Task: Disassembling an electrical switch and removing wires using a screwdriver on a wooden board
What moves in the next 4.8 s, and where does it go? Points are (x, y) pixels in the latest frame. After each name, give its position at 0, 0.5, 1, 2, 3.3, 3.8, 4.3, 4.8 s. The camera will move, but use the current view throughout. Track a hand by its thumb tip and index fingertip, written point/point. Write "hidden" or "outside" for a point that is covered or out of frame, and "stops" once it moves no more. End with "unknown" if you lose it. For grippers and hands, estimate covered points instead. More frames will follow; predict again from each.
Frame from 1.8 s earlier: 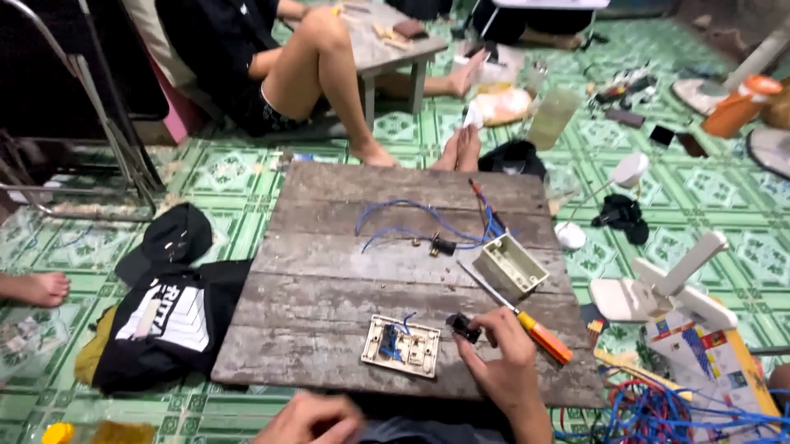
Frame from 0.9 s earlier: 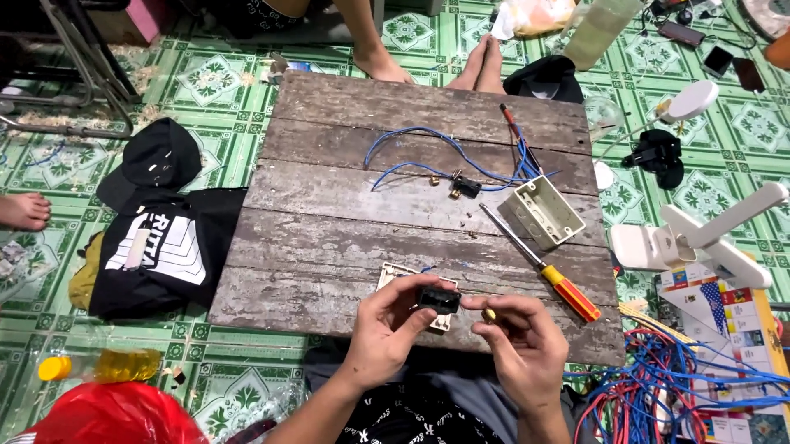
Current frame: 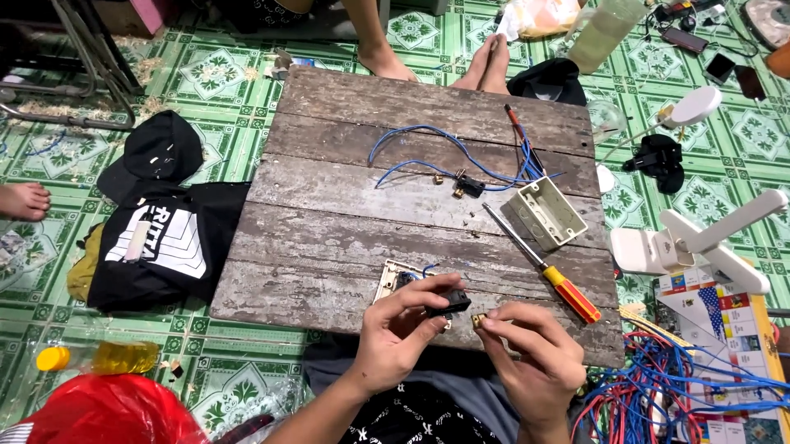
black switch module: (449, 302) (451, 309) (455, 325) (467, 321) (463, 312) (460, 313) (465, 313) (458, 332)
brass terminal piece: (479, 321) (479, 327) (462, 333) (463, 336) (519, 308) (500, 319) hidden hidden
left hand: (446, 319)/(448, 307) (447, 327)/(437, 308) (460, 341)/(460, 315) (461, 344)/(463, 323) (457, 317)/(450, 304) (455, 318)/(455, 296) (464, 327)/(465, 298) (461, 324)/(473, 312)
right hand: (481, 323)/(486, 320) (482, 329)/(489, 327) (464, 343)/(473, 331) (469, 336)/(474, 325) (523, 313)/(533, 307) (499, 325)/(509, 319) (514, 329)/(496, 336) (476, 341)/(465, 321)

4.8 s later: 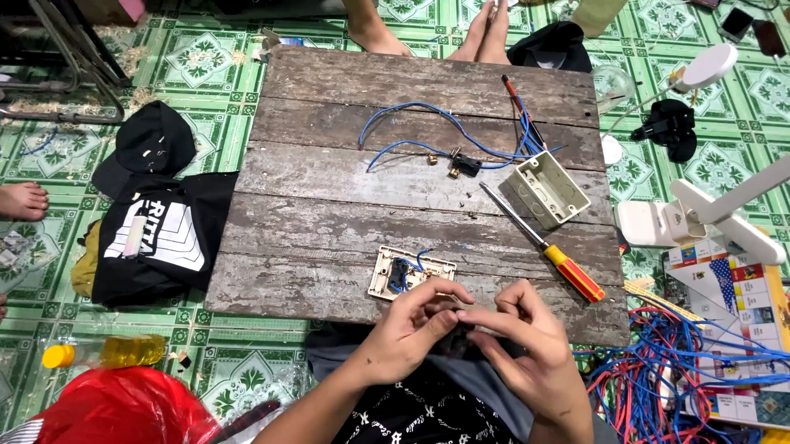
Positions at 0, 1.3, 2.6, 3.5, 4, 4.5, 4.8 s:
black switch module: (454, 323) (449, 328) (437, 312) (458, 304) (454, 308) (461, 306) (465, 312)
brass terminal piece: hidden hidden hidden (527, 300) (519, 303) (508, 309) (515, 325)
left hand: (457, 316)/(470, 302) (439, 316)/(477, 319) (421, 300)/(470, 302) (461, 328)/(462, 286) (466, 337)/(450, 289) (472, 330)/(451, 285) (473, 337)/(453, 293)
right hand: (474, 331)/(461, 312) (472, 332)/(471, 312) (452, 338)/(456, 298) (523, 305)/(601, 271) (516, 308)/(526, 301) (504, 315)/(513, 306) (521, 329)/(529, 329)

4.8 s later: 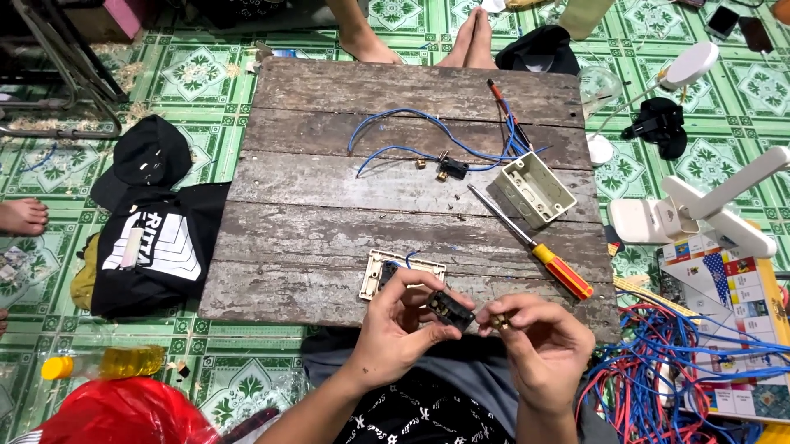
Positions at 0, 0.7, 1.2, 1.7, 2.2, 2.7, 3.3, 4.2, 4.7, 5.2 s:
black switch module: (451, 311) (450, 313) (452, 311) (453, 311) (455, 314) (456, 315) (454, 317) (339, 287) (303, 287) (270, 303)
brass terminal piece: (500, 322) (505, 314) (494, 308) (497, 312) (516, 334) (506, 327) (503, 332) (450, 196) (450, 207) (450, 218)
brass terminal piece: (421, 163) (421, 163) (421, 163) (421, 163) (421, 163) (421, 163) (421, 163) (421, 163) (423, 164) (340, 271)
left hand: (459, 335)/(439, 293) (459, 335)/(435, 295) (458, 331)/(438, 294) (461, 332)/(437, 297) (463, 334)/(440, 303) (463, 336)/(441, 301) (461, 336)/(440, 304) (352, 301)/(324, 275) (319, 304)/(288, 278) (286, 317)/(255, 294)
right hand: (505, 325)/(514, 325) (506, 318)/(512, 307) (495, 319)/(506, 319) (498, 314)/(508, 311) (512, 346)/(516, 345) (503, 336)/(516, 320) (499, 344)/(505, 321) (434, 199)/(436, 192) (417, 167)/(420, 162) (353, 272)/(338, 251)

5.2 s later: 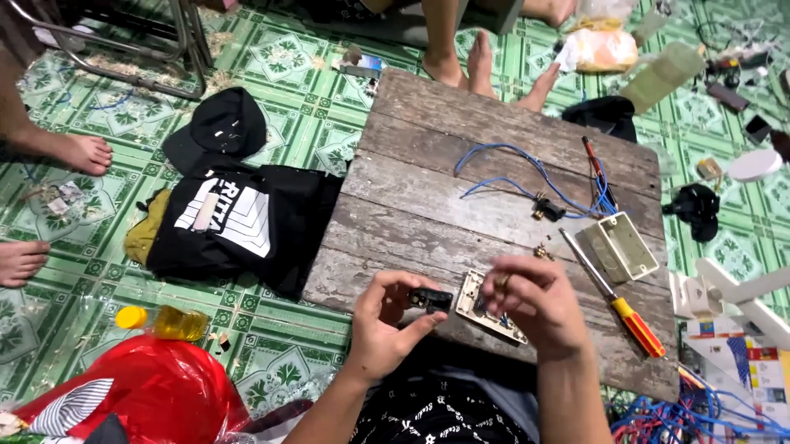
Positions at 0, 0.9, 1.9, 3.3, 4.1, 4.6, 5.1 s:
black switch module: (430, 298) (409, 316) (422, 322) (507, 307) (607, 313) (620, 310) (583, 302)
brass terminal piece: (500, 284) (474, 319) (435, 325) hidden hidden hidden hidden
left hand: (440, 315)/(420, 287) (422, 336)/(393, 304) (429, 339)/(405, 314) (516, 322)/(500, 298) (631, 329)/(678, 296) (658, 320)/(683, 290) (509, 300)/(499, 304)
right hand: (506, 286)/(490, 264) (491, 324)/(476, 311) (440, 330)/(442, 323) (532, 315)/(535, 308) (614, 330)/(602, 322) (636, 324)/(622, 329) (588, 320)/(601, 282)

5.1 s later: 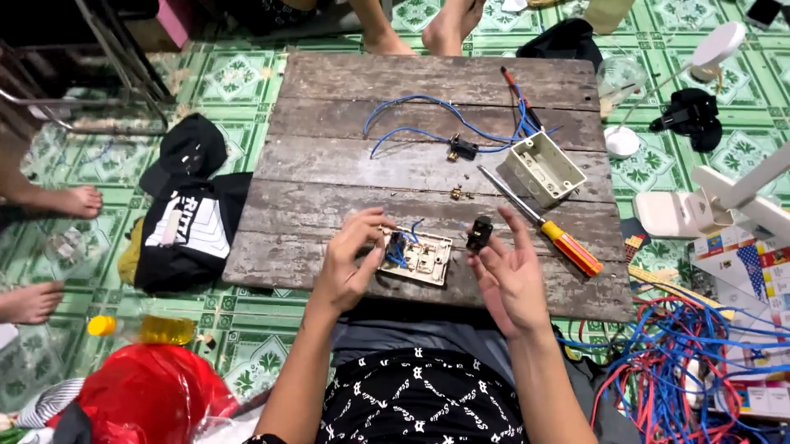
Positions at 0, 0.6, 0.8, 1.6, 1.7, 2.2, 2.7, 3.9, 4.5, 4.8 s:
black switch module: (479, 233) (466, 232) (457, 231) (435, 236) (432, 241) (411, 247) (409, 248) (411, 249) (412, 245) (435, 242)
left hand: (383, 245)/(380, 252) (407, 264)/(392, 255) (401, 256)/(390, 252) (392, 251)/(392, 243) (393, 250)/(392, 240) (389, 251)/(388, 236) (391, 253)/(390, 239) (389, 253)/(390, 236) (389, 255)/(389, 240) (389, 256)/(388, 242)
right hand: (480, 250)/(500, 210) (488, 230)/(481, 214) (472, 231)/(471, 216) (433, 253)/(442, 223) (425, 258)/(434, 225) (424, 264)/(405, 221) (425, 268)/(401, 217) (422, 269)/(400, 221) (426, 263)/(400, 222) (434, 258)/(424, 227)

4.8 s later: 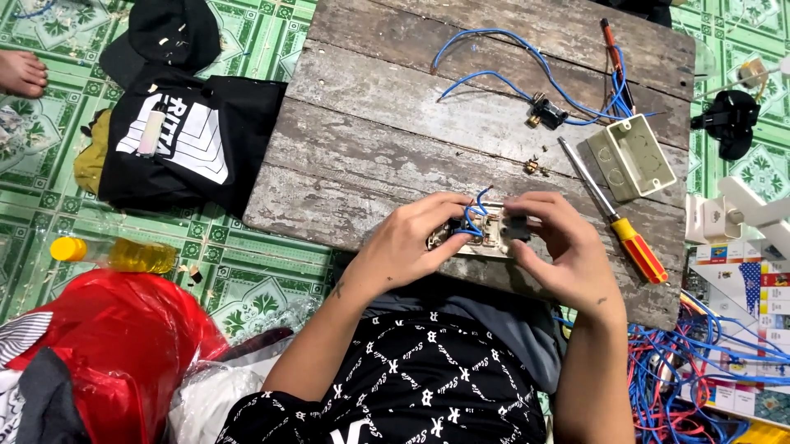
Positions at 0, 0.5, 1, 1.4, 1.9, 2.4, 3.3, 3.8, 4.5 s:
black switch module: (516, 227) (494, 221) hidden hidden hidden hidden hidden (521, 219) (512, 222)
cream switch plate with short blue wires: (474, 229) (467, 233) (475, 233) (468, 219) (421, 161) stops
left hand: (468, 237)/(466, 219) (470, 233)/(470, 213) (477, 249)/(484, 215) (457, 244)/(464, 202) (416, 178)/(400, 116) (494, 238)/(510, 207) (527, 249)/(537, 239) (531, 238)/(533, 200) (512, 236)/(520, 206)
right hand: (510, 245)/(506, 207) (475, 248)/(480, 230) (477, 242)/(476, 230) (547, 213)/(547, 200) (550, 187)/(556, 165) (544, 138)/(544, 128) (522, 152)/(517, 144) (531, 185)/(518, 173) (549, 225)/(561, 213)

